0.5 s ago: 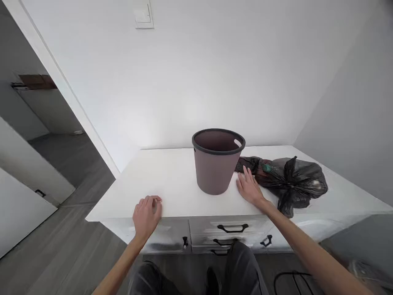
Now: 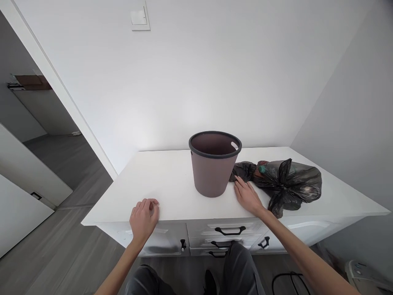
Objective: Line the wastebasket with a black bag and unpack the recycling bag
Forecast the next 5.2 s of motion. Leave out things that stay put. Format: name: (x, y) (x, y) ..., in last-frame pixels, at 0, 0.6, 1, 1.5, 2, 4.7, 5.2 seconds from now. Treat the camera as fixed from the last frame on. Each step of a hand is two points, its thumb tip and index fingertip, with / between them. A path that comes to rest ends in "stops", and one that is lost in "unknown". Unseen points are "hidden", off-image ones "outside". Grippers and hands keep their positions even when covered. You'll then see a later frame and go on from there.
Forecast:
black bin liner bag: (242, 171) (228, 242) outside outside outside (231, 124) (202, 138)
left hand: (153, 205)/(156, 207) (177, 225)/(180, 219) outside/(212, 276) (147, 272)/(148, 238) (150, 240)/(169, 218) (142, 152)/(144, 112) (160, 126)/(156, 109)
right hand: (235, 187)/(231, 184) (257, 242)/(248, 228) outside/(238, 263) (257, 289)/(255, 294) outside (238, 143)/(238, 147) (199, 142)/(206, 141)

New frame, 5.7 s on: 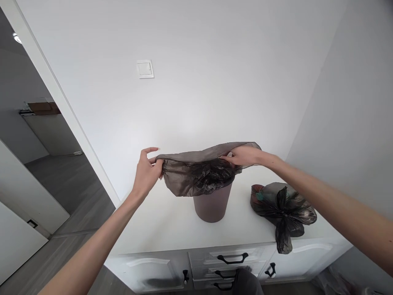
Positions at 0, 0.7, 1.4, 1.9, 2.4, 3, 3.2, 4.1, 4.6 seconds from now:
mauve plastic wastebasket: (212, 202) (212, 202) (212, 202) (212, 202) (212, 202) (212, 202) (210, 205) (249, 175) (249, 175)
black bin liner bag: (206, 170) (214, 175) (212, 184) (208, 178) (209, 180) (208, 182) (212, 181) (253, 158) (253, 158)
left hand: (164, 161)/(159, 150) (177, 167)/(173, 152) (206, 219)/(193, 220) (187, 165)/(191, 176) (168, 209)/(166, 208) (165, 216)/(164, 210) (166, 217)/(164, 211) (166, 216)/(165, 210) (164, 226)/(164, 213)
right hand: (218, 160)/(222, 164) (248, 194)/(234, 175) (236, 167)/(232, 163) (221, 165)/(221, 172) (217, 164)/(213, 162) (221, 168)/(220, 161) (228, 171)/(229, 169) (264, 164)/(272, 159) (226, 217)/(226, 208)

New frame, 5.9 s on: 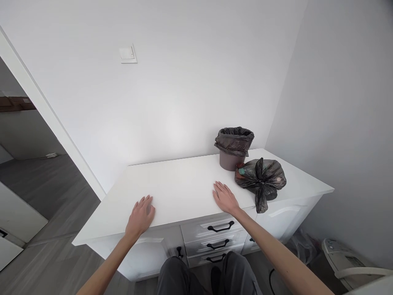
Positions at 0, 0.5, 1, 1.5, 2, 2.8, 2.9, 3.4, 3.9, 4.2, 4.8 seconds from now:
black bag of recyclables: (261, 179) (261, 179) (261, 179) (261, 179) (261, 179) (261, 179) (261, 179) (259, 177) (214, 192) (204, 195) (205, 200)
left hand: (151, 207)/(152, 198) (151, 206)/(151, 198) (151, 206)/(152, 198) (151, 206)/(152, 199) (152, 207)/(153, 199) (152, 206)/(152, 198) (152, 206)/(152, 198) (151, 207)/(153, 199) (189, 210)/(189, 201) (197, 206)/(195, 208) (185, 199)/(183, 191)
right hand: (214, 192)/(214, 185) (215, 192)/(215, 185) (216, 192)/(215, 185) (216, 192)/(214, 186) (216, 193)/(214, 186) (217, 193)/(214, 186) (220, 196)/(215, 188) (256, 184)/(258, 182) (210, 201)/(212, 199) (208, 213)/(208, 206) (237, 222)/(226, 217)

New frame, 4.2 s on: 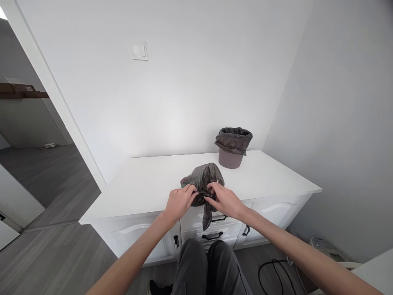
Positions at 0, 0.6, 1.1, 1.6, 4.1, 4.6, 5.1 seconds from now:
black bag of recyclables: (203, 184) (204, 187) (188, 179) (185, 181) (195, 185) (195, 185) (192, 180)
left hand: (196, 192)/(194, 194) (186, 185)/(184, 178) (167, 169)/(164, 168) (178, 186)/(181, 186) unknown
right hand: (207, 198)/(207, 192) (231, 205)/(222, 201) (207, 210)/(204, 207) (211, 211)/(204, 208) (229, 182)/(227, 180) stops

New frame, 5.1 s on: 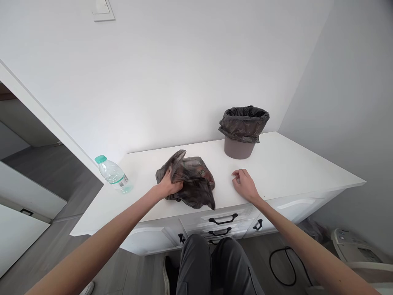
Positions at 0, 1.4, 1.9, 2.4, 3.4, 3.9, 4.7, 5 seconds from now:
black bag of recyclables: (190, 180) (183, 177) (182, 176) (185, 177) (187, 186) stops
clear bottle with teal cap: hidden hidden hidden hidden (83, 203) (93, 193) (86, 194) (86, 194)
left hand: (182, 177)/(185, 178) (177, 165)/(173, 168) (174, 162)/(171, 163) (173, 164)/(166, 157) (86, 191)/(68, 194) (102, 180)/(78, 183) (92, 187)/(86, 171) (141, 210)/(153, 200)

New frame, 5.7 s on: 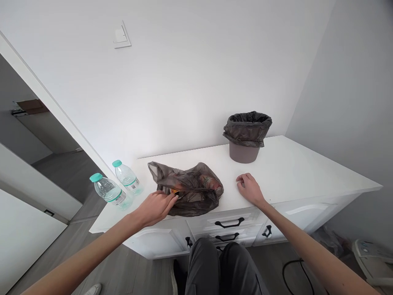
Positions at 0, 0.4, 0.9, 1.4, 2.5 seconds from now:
black bag of recyclables: (192, 189) (191, 196) (194, 196) (188, 204) (188, 204)
orange drink can: (175, 192) (175, 192) (186, 183) (95, 210) (88, 218)
left hand: (176, 199)/(173, 204) (159, 199)/(170, 193) (178, 188)/(189, 181) (118, 207)/(105, 198) (116, 214)/(99, 212)

